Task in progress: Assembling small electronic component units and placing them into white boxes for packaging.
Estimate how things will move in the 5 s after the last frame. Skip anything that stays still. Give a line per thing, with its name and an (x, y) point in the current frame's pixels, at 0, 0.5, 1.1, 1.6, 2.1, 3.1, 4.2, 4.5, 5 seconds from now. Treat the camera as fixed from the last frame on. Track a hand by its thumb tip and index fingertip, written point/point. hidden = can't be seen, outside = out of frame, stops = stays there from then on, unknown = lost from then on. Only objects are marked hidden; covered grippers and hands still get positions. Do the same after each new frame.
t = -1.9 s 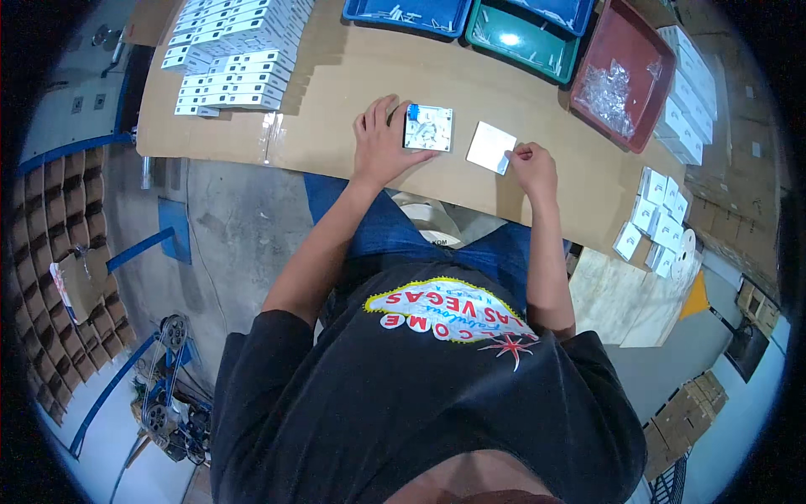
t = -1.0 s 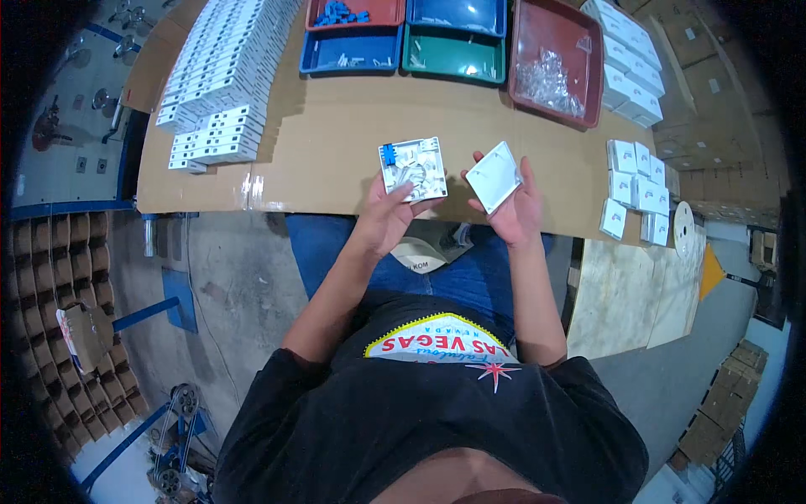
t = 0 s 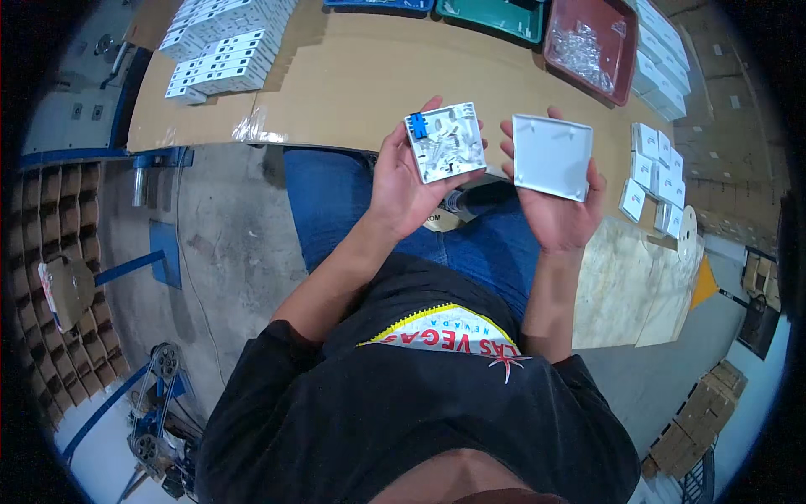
white plastic unit base with blue connector: (446, 142) (436, 128) (453, 115) hidden hidden (440, 135) (472, 186) (472, 189) (481, 165)
white square cover with logo: (552, 157) (461, 149) (465, 146) (441, 136) (436, 134) (442, 163) (474, 204) (474, 203) (480, 179)
left hand: (401, 120)/(438, 99) (410, 129)/(450, 113) (422, 128)/(459, 108) (407, 121)/(437, 115) (413, 114)/(442, 113) (438, 178)/(444, 150) (454, 213)/(480, 170) (453, 214)/(479, 173) (462, 194)/(464, 151)
right hand: (607, 160)/(544, 105) (430, 174)/(491, 113) (435, 178)/(496, 115) (469, 159)/(505, 116) (453, 159)/(446, 156) (460, 182)/(461, 156) (482, 209)/(488, 162) (483, 207)/(488, 165) (488, 191)/(496, 158)

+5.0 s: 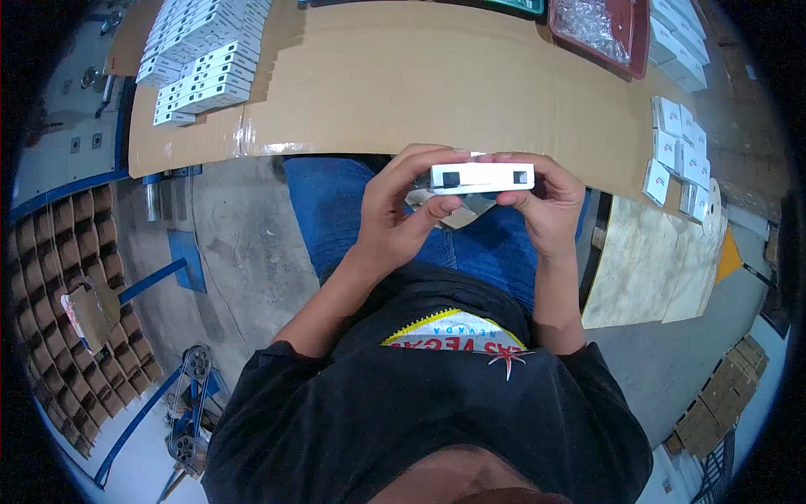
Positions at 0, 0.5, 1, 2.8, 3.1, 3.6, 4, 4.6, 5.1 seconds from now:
white plastic unit base with blue connector: (482, 171) (479, 165) (467, 139) (449, 137) (453, 118) (318, 52) (189, 52) stops
white square cover with logo: (482, 188) (478, 183) (467, 173) (470, 145) (477, 107) hidden hidden hidden hidden
left hand: (463, 207)/(462, 158) (462, 192)/(457, 153) (462, 180)/(458, 150) (462, 167)/(452, 138) (458, 173)/(455, 130) (381, 135)/(387, 126) (384, 131)/(390, 123) stops
right hand: (492, 198)/(499, 160) (484, 196)/(495, 159) (484, 173)/(488, 144) (498, 137)/(496, 123) (478, 133)/(477, 118) (342, 43)/(346, 24) (198, 44)/(192, 38) (194, 46)/(191, 38) (197, 45)/(189, 32)

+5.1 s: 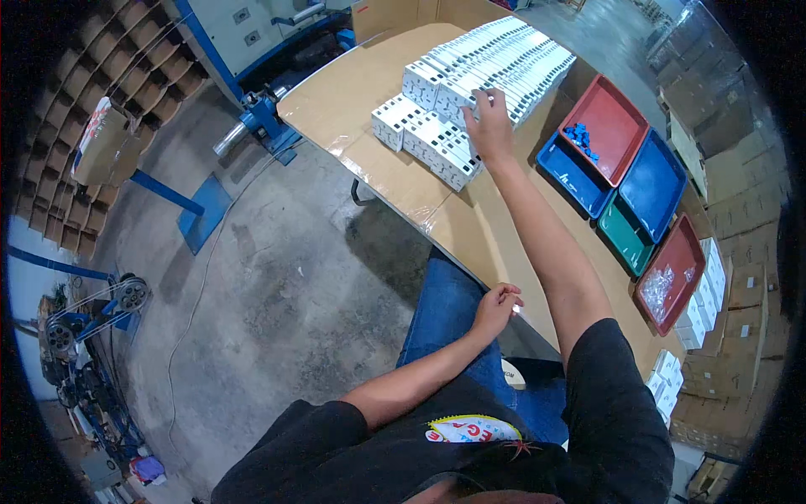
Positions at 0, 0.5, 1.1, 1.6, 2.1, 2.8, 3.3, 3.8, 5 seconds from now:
white square cover with logo: hidden hidden (674, 382) (674, 382) (674, 382) (674, 382) (669, 379) (667, 378) (578, 376)
left hand: (513, 294)/(519, 294) (502, 290)/(506, 289) (502, 353)/(494, 346) (492, 337)/(482, 334) (504, 357)/(490, 352) (505, 370)/(488, 362) (503, 369)/(489, 362) (501, 370)/(489, 364) (566, 349)/(548, 365)
right hand: (466, 110)/(473, 94) (556, 257)/(560, 248) (603, 395)/(607, 392) (623, 410)/(632, 413) (628, 397)/(639, 403) (635, 403)/(645, 407) (668, 382)/(682, 368) (661, 386)/(672, 372) (573, 399)/(603, 356)

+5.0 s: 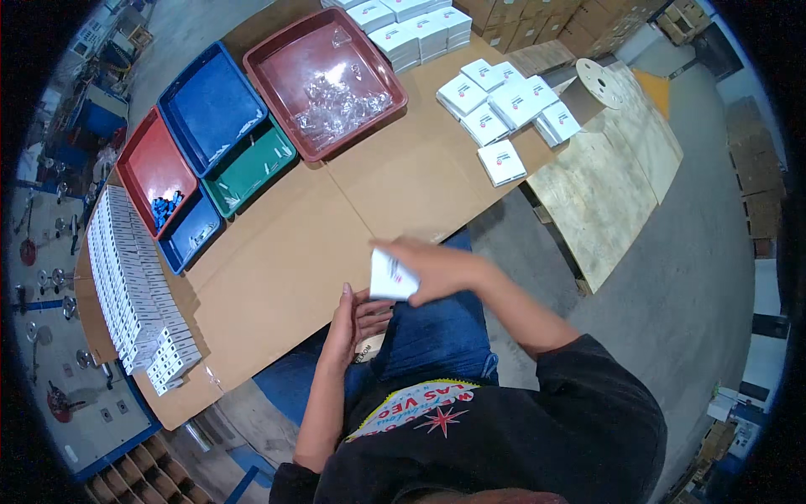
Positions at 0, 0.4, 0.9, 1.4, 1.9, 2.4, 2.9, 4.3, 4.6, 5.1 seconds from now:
white square cover with logo: (393, 276) (378, 313) (387, 334) (386, 338) (370, 325) (371, 313) (354, 306) (350, 316) (349, 316) (337, 314)
white slotted plastic unit base: hidden hidden hidden hidden hidden hidden (335, 316) (350, 335) (349, 332) (328, 324)
left hand: (353, 287)/(378, 297) (368, 308)/(380, 306) (378, 327)/(384, 324) (377, 333)/(382, 327) (359, 325)/(366, 317) (368, 322)/(367, 310) (325, 312)/(352, 291) (303, 318)/(348, 296) (304, 317)/(347, 299) (359, 347)/(296, 302)
right hand: (414, 300)/(375, 240) (375, 325)/(358, 292) (341, 298)/(371, 309) (338, 302)/(361, 310) (348, 295)/(371, 307) (360, 270)/(362, 285) (354, 289)/(351, 284) (344, 305)/(339, 301) (343, 308)/(340, 310) (339, 312)/(327, 298)

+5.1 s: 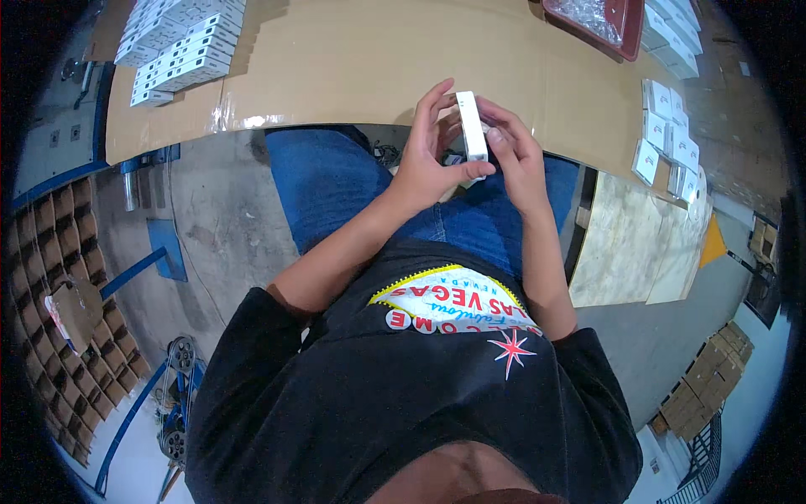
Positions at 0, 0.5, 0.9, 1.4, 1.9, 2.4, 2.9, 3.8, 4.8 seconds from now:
white square cover with logo: (476, 129) (478, 132) (484, 137) (461, 149) (454, 141) (472, 166) (463, 162) (406, 170) (414, 132)
white slotted plastic unit base: (465, 129) (467, 131) (472, 136) (445, 154) (440, 143) (462, 171) (453, 167) hidden (403, 132)
left hand: (495, 177)/(450, 80) (495, 184)/(463, 93) (497, 195)/(465, 86) (431, 111)/(467, 103) (432, 132)/(464, 90) (420, 152)/(489, 126) (433, 179)/(479, 138) (379, 145)/(445, 136) (414, 140)/(411, 91)
right hand: (488, 129)/(481, 106) (485, 133)/(480, 108) (480, 151)/(484, 102) (463, 187)/(458, 115) (465, 159)/(469, 126) (448, 202)/(464, 183) (423, 213)/(455, 199) (379, 185)/(400, 165) (451, 133)/(448, 108)

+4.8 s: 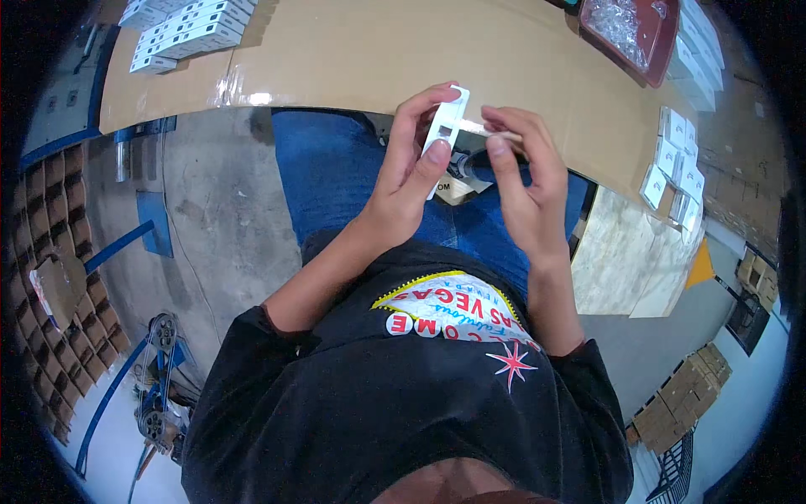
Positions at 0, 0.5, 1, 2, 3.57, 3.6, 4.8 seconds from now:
white square cover with logo: (450, 136) (463, 191) (445, 215) (447, 198) hidden hidden (494, 163)
white slotted plastic unit base: (437, 135) (455, 187) hidden hidden hidden hidden (416, 143)
left hand: (450, 146)/(450, 91) (469, 177)/(480, 119) (443, 121)/(489, 145) (415, 129)/(468, 138) (396, 127)/(460, 155) (398, 126)/(459, 157) (350, 102)/(430, 98)
right hand: (487, 143)/(484, 114) (472, 140)/(477, 137) (424, 158)/(458, 156) (442, 140)/(448, 154) (395, 167)/(426, 162) (396, 166)/(426, 162) (512, 141)/(529, 164)

